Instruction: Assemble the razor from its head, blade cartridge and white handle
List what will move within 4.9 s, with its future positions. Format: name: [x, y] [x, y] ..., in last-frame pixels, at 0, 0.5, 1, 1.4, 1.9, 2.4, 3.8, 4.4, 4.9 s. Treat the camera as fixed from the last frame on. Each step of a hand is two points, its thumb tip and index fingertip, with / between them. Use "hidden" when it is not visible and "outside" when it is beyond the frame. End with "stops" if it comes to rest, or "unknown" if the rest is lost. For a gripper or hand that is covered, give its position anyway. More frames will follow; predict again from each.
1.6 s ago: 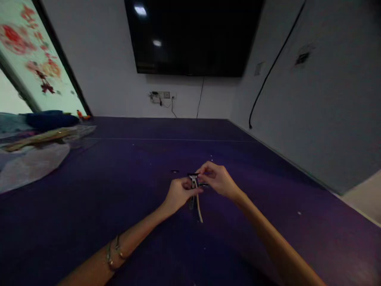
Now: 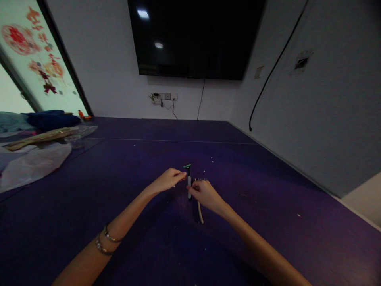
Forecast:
black and silver razor: [189, 182] [185, 191] [183, 193] [188, 195] stops
small black razor blade head: [176, 172] [176, 172] [176, 172] [176, 172] [176, 172] [183, 168] [205, 178] stops
left hand: [188, 174]/[189, 181] [174, 166]/[176, 172] unknown
right hand: [188, 187]/[193, 197] [186, 193]/[189, 202] [186, 193]/[189, 201] [203, 181]/[209, 190] [207, 178]/[213, 186] [205, 175]/[201, 174] [211, 180]/[209, 180] [209, 183]/[206, 183] [209, 183]/[206, 183]

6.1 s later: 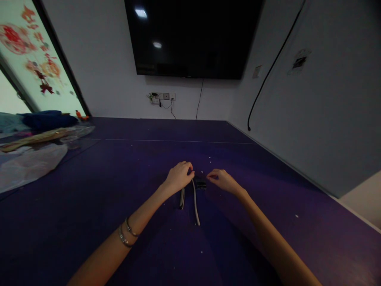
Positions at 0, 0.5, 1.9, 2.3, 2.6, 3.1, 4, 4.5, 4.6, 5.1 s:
black and silver razor: [182, 199] [183, 190] [220, 177] [252, 188] [252, 190] [248, 183] [259, 196] stops
long curved white handle: [195, 203] [195, 203] [196, 203] [197, 203] [197, 203] [201, 199] [268, 189] [271, 195] stops
left hand: [193, 173]/[192, 172] [188, 197]/[179, 199] [195, 198]/[190, 201] [197, 200]/[190, 202] [196, 198]/[191, 199] [200, 194]/[195, 197] [207, 191]/[205, 179] [197, 189]/[199, 176] stops
right hand: [209, 178]/[206, 179] [210, 178]/[206, 179] [218, 173]/[215, 174] [250, 185]/[247, 186] [250, 187]/[249, 188] [243, 184]/[240, 184] [256, 177]/[253, 180] [258, 184]/[260, 190] stops

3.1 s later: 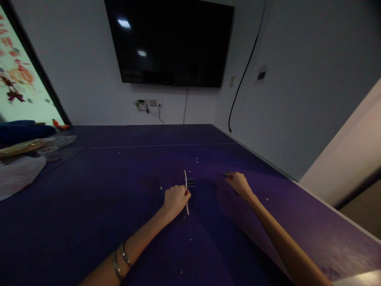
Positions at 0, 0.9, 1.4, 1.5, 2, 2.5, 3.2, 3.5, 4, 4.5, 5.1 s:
black and silver razor: [227, 176] [233, 184] stops
long curved white handle: [186, 191] [240, 178] [245, 184] [244, 184] [243, 186] [240, 188] stops
clear blade cartridge tray: [190, 184] [190, 184] [189, 182] [189, 182] [188, 182] [200, 183] [230, 183] [249, 179] [246, 180] stops
left hand: [188, 191]/[184, 195] [195, 188]/[192, 177] [185, 188]/[187, 176] [186, 188]/[188, 176] [187, 187]/[189, 175] [198, 190]/[199, 174] [199, 192]/[199, 177] [181, 184]/[182, 175] [176, 186]/[178, 178] [171, 186]/[173, 177] [151, 181]/[150, 174]
right hand: [225, 179]/[224, 179] [235, 171]/[233, 174] [238, 178]/[240, 183] [238, 178]/[240, 183] [238, 179]/[238, 182] [220, 184]/[216, 173] [231, 189]/[224, 179] [253, 184]/[243, 174] [251, 184]/[240, 175] [249, 181]/[241, 171] [215, 174]/[210, 170]

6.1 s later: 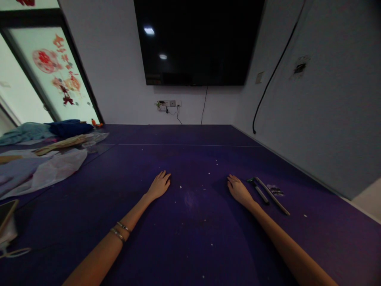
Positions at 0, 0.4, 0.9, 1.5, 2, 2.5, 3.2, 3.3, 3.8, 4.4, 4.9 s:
black and silver razor: [260, 191] [260, 191] [260, 191] [259, 190] [257, 185] [225, 175] [205, 181] [198, 182] [192, 183] stops
long curved white handle: [272, 195] [272, 195] [272, 195] [272, 195] [272, 195] [272, 195] [272, 195] [272, 195] [272, 195] [273, 194] [246, 190]
left hand: [169, 180]/[170, 174] [170, 181]/[171, 175] [170, 181]/[171, 175] [169, 180]/[170, 174] [173, 180]/[174, 174] [225, 176]/[222, 184] [204, 178]/[201, 185] [198, 178]/[195, 184] [193, 182]/[190, 184] [195, 186]/[190, 187] [197, 186]/[193, 187]
right hand: [228, 182]/[225, 178] [229, 183]/[226, 178] [231, 181]/[228, 172] [262, 195]/[265, 197] [260, 192]/[260, 196] [229, 183]/[224, 180] [230, 186]/[229, 187] [243, 184]/[242, 187] [280, 197]/[283, 202] [272, 199]/[279, 207] [243, 194]/[248, 201]

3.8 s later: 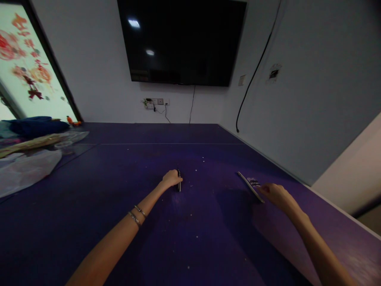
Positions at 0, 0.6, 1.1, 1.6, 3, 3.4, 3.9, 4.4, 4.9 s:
long curved white handle: [251, 187] [249, 185] [227, 183] [193, 183] stops
clear blade cartridge tray: [254, 183] [254, 183] [254, 183] [254, 183] [255, 181] [249, 179] [208, 179] [201, 178] [200, 180]
left hand: [181, 179]/[178, 182] [183, 183]/[178, 185] [184, 183]/[180, 185] [187, 185]/[182, 186] [175, 177]/[173, 184] [174, 177]/[171, 185] [173, 178]/[171, 186] [173, 179]/[171, 186] [171, 176]/[170, 183]
right hand: [258, 188]/[261, 193] [251, 191]/[257, 197] [227, 188]/[231, 194] [193, 187]/[196, 190] [258, 185]/[249, 180] [252, 183]/[242, 176] [211, 183]/[204, 172] [204, 183]/[196, 173] [206, 180]/[202, 172]

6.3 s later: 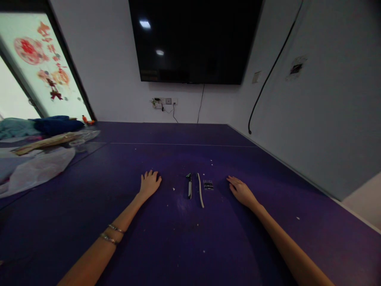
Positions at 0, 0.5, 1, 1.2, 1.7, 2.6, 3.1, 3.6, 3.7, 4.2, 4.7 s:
black and silver razor: [190, 186] [190, 187] [190, 187] [187, 182] [176, 173] [176, 176] [176, 175] [181, 173] [182, 172] [187, 175] [187, 175]
left hand: [160, 176]/[158, 173] [193, 180]/[188, 182] [193, 181]/[191, 182] [189, 173]/[189, 178] [178, 166]/[180, 173] [179, 169]/[179, 175] [179, 168]/[178, 174] [183, 168]/[183, 178] [184, 169]/[184, 179] [187, 173]/[187, 183] [187, 174]/[187, 184]
right hand: [230, 185]/[225, 179] [230, 184]/[226, 179] [230, 184]/[226, 179] [230, 185]/[226, 179] [230, 185]/[226, 179] [230, 185]/[226, 179] [230, 185]/[226, 179] [206, 171]/[203, 168] [199, 168]/[197, 166] [193, 168]/[191, 167] [194, 168]/[191, 169]

